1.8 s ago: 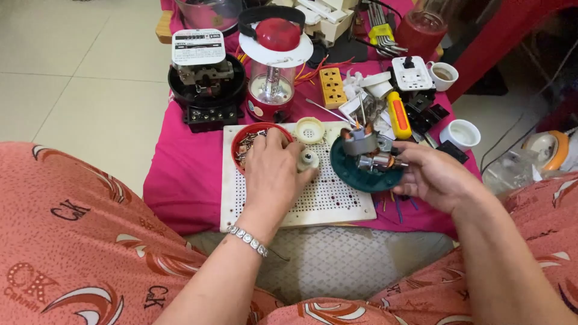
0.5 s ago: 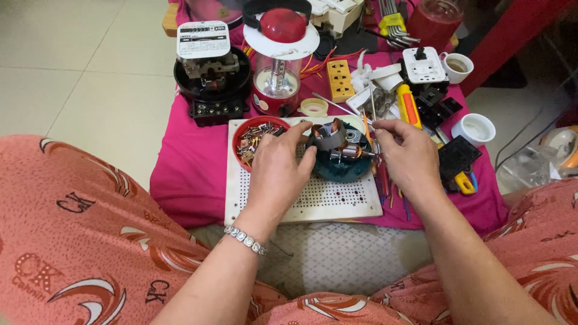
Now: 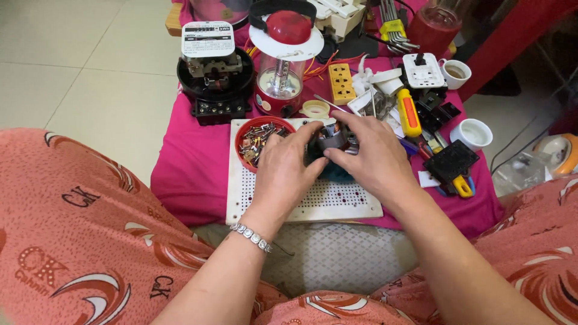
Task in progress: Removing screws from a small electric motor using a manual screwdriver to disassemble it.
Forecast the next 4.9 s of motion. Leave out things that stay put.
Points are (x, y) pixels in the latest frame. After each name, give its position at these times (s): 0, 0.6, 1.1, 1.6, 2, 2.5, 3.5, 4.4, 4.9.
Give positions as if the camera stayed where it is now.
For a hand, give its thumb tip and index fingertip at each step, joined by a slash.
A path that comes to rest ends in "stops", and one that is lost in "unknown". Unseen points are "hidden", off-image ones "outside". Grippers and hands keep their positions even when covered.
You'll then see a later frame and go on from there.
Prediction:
motor stator with copper coils: (331, 138) (321, 168) (308, 177) stops
motor rotor with mounting plate: (351, 144) hidden hidden (349, 148) (367, 123) (394, 148) (376, 150) (365, 128) (349, 139)
small metal motor end bracket: (354, 135) (354, 135) (354, 135) (354, 135) (354, 135) (354, 135) (345, 132) (291, 106) (279, 102)
left hand: (323, 163)/(319, 123) (286, 134)/(287, 104) (298, 140)/(305, 122) (324, 155)/(334, 138) (325, 155)/(330, 130) (323, 153)/(327, 137) (347, 151)/(339, 119) (283, 105)/(281, 101) (284, 113)/(268, 95)
right hand: (329, 153)/(334, 113) (315, 190)/(323, 147) (311, 182)/(317, 155) (362, 162)/(368, 151) (391, 122)/(386, 124) (387, 114)/(394, 118) (352, 119)/(358, 114) (359, 147)/(363, 111) (363, 137)/(366, 116)

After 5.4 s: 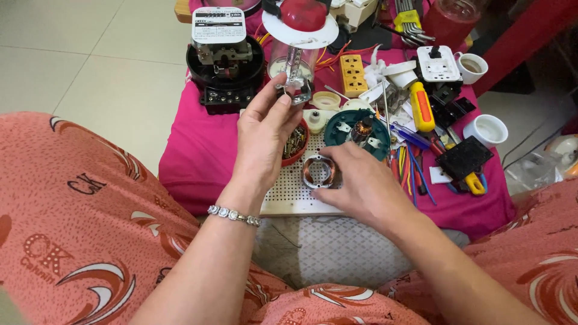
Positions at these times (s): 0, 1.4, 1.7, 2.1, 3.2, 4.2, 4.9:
motor stator with copper coils: (319, 172) (362, 122) (361, 123) (360, 123) (354, 132) (353, 132) (340, 128)
small metal motor end bracket: (297, 91) (338, 120) (341, 117) (338, 121) (334, 145) (331, 143) hidden
left hand: (288, 96)/(283, 74) (349, 123)/(342, 94) (343, 119)/(333, 88) (345, 125)/(339, 102) (334, 118)/(342, 131) (336, 116)/(345, 120) (338, 114)/(339, 119)
right hand: (319, 194)/(323, 151) (377, 114)/(365, 120) (369, 118)/(363, 114) (367, 119)/(364, 114) (339, 152)/(355, 110) (340, 153)/(357, 104) (325, 159)/(346, 101)

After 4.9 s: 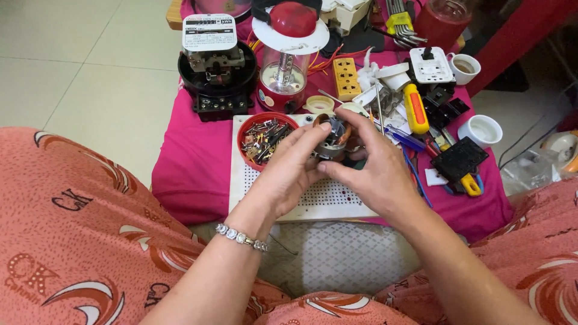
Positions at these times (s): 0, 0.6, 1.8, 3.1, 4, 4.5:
motor stator with copper coils: (331, 136) (328, 137) (330, 135) (341, 124) (336, 122) (335, 122)
left hand: (328, 123)/(331, 126) (337, 138)/(329, 129) (336, 147)/(319, 120) (326, 141)/(314, 108) stops
right hand: (317, 167)/(337, 109) (319, 168)/(337, 112) (322, 167)/(339, 121) (359, 125)/(346, 121) (339, 133)/(343, 116) (335, 138)/(343, 117)

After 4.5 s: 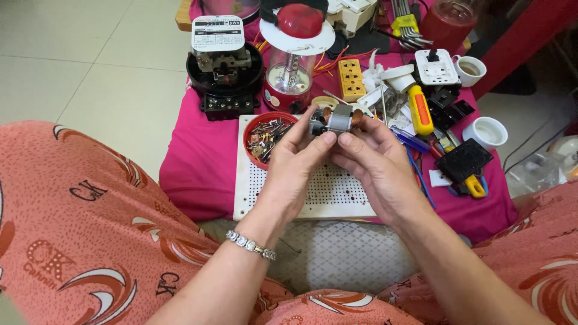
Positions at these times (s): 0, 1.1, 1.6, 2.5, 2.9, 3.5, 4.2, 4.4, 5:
motor stator with copper coils: (340, 119) (316, 122) (307, 116) (306, 115) (307, 118) (322, 121) (335, 124) (333, 120) (336, 117)
motor rotor with mounting plate: hidden (358, 137) (360, 135) (386, 110) (373, 118) (363, 126) (358, 125) (358, 125) (359, 119)
small metal motor end bracket: (318, 123) hidden hidden hidden hidden (300, 115) (311, 119) (310, 117) (314, 115)
left hand: (335, 138)/(316, 105) (292, 113)/(307, 120) (280, 110)/(301, 120) (283, 112)/(304, 107) (284, 114)/(304, 113) (311, 126)/(306, 103) (323, 133)/(318, 103) (321, 131)/(318, 104) (323, 131)/(323, 103)
right hand: (340, 135)/(348, 115) (375, 120)/(385, 108) (361, 149)/(376, 130) (392, 111)/(385, 96) (380, 116)/(374, 114) (359, 135)/(359, 117) (354, 149)/(370, 100) (350, 146)/(361, 116) (349, 141)/(366, 116)

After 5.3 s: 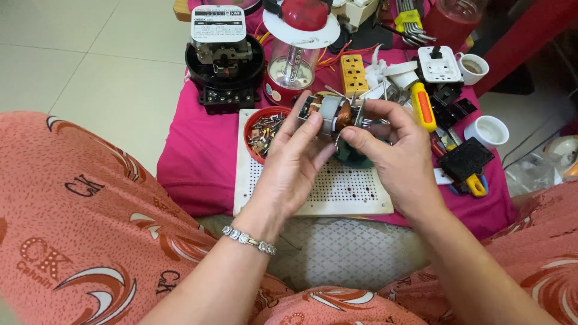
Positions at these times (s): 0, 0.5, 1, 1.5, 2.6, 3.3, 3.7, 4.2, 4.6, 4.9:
motor stator with copper coils: (331, 114) (337, 113) (342, 112) (321, 111) (340, 122) (345, 121) (347, 125) (342, 131) stops
motor rotor with mounting plate: (358, 116) (351, 129) (357, 122) (344, 116) (359, 126) (366, 123) (352, 143) (351, 147) stops
small metal motor end bracket: (309, 108) (315, 104) (317, 105) (296, 102) (319, 107) (321, 110) (325, 109) stops
left hand: (315, 120)/(309, 92) (336, 135)/(316, 78) (340, 136)/(313, 74) (309, 120)/(299, 84) (302, 110)/(315, 87) (308, 117)/(314, 100) (309, 108)/(319, 97) (318, 114)/(322, 94) (320, 115)/(323, 100) (321, 117)/(326, 98)
right hand: (349, 139)/(359, 106) (360, 127)/(345, 121) (354, 132)/(343, 113) (350, 133)/(350, 106) (360, 130)/(347, 110) (359, 134)/(362, 102) (369, 131)/(353, 121) (366, 129)/(338, 136) (365, 131)/(344, 132) (366, 130)/(341, 132)

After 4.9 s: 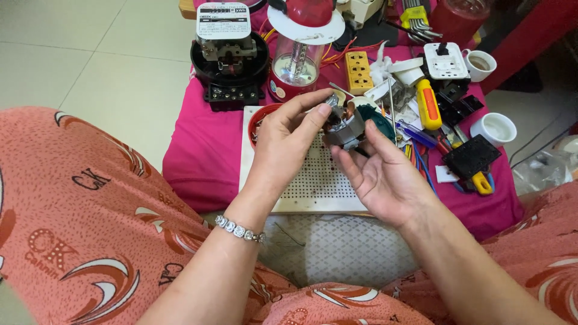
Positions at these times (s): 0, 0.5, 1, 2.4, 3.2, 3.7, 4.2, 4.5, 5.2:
motor stator with copper coils: (344, 127) (354, 117) (351, 128) (333, 131) (333, 131) (336, 131) (334, 136) (332, 136) (308, 122)
motor rotor with mounting plate: (353, 144) (375, 120) (341, 117) (335, 118) (335, 119) (338, 121) (335, 121) (333, 123) (306, 110)
left hand: (325, 113)/(331, 93) (327, 123)/(327, 99) (345, 132)/(339, 122) (330, 118)/(339, 120) (327, 116)/(341, 121) (329, 118)/(345, 125) (323, 114)/(343, 124) (320, 114)/(343, 126) (289, 102)/(315, 108)
right hand: (371, 127)/(346, 128) (370, 128)/(372, 101) (344, 144)/(366, 104) (352, 142)/(359, 122) (347, 146)/(359, 124) (354, 142)/(362, 125) (354, 141)/(357, 119) (339, 157)/(347, 107) (402, 120)/(396, 112)

